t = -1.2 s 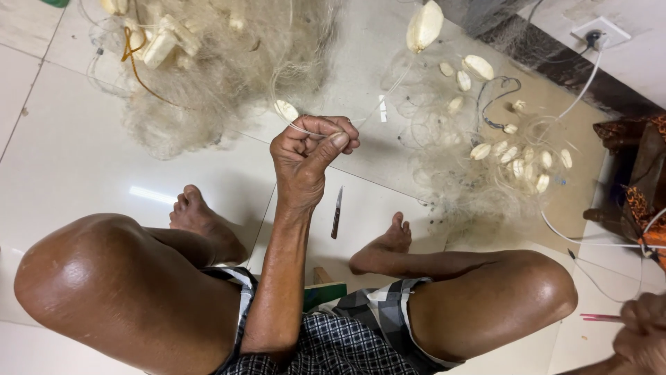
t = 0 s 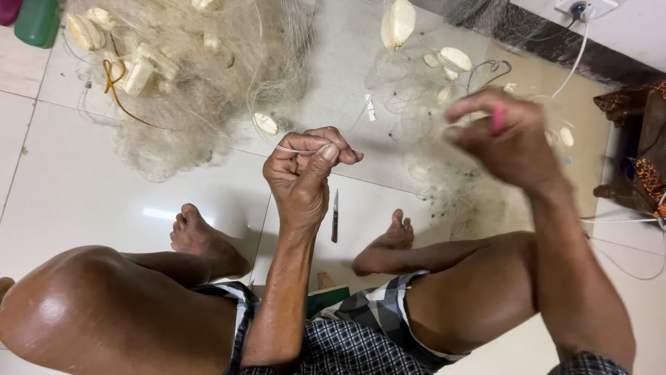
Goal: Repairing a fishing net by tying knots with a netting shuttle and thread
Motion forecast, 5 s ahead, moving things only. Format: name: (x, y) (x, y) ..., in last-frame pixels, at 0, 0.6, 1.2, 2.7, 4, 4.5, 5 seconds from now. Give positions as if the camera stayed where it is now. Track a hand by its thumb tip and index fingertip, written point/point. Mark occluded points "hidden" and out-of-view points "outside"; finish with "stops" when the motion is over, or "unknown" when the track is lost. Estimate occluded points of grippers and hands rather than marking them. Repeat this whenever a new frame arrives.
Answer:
pink netting shuttle: (497, 118) (396, 227) (380, 245) (366, 265) (374, 269) (372, 271) (365, 272)
fishing net with white cord and floats: (328, 152) (303, 151) (304, 155) (308, 149) (315, 153) (302, 147) (288, 149)
left hand: (334, 150)/(327, 152) (309, 145)/(303, 146) (308, 154)/(302, 153) (310, 147)/(315, 140) (327, 160)/(325, 146) (308, 151)/(306, 148) (299, 151)/(292, 142)
right hand: (445, 130)/(448, 124) (382, 214)/(386, 234) (376, 222)/(387, 245) (356, 242)/(377, 261) (363, 251)/(383, 270) (360, 253)/(383, 268) (356, 260)/(377, 274)

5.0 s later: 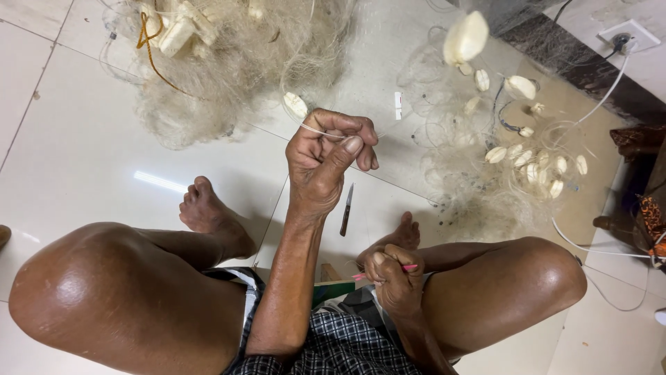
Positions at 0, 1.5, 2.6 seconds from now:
pink netting shuttle: (386, 272) (387, 273) (446, 270)
fishing net with white cord and floats: (347, 138) (352, 127) (369, 133)
left hand: (358, 141)/(353, 131) (360, 132)/(363, 105) (379, 136)/(376, 116)
right hand: (378, 258)/(398, 275) (382, 257)/(398, 276) (463, 257)/(463, 280)

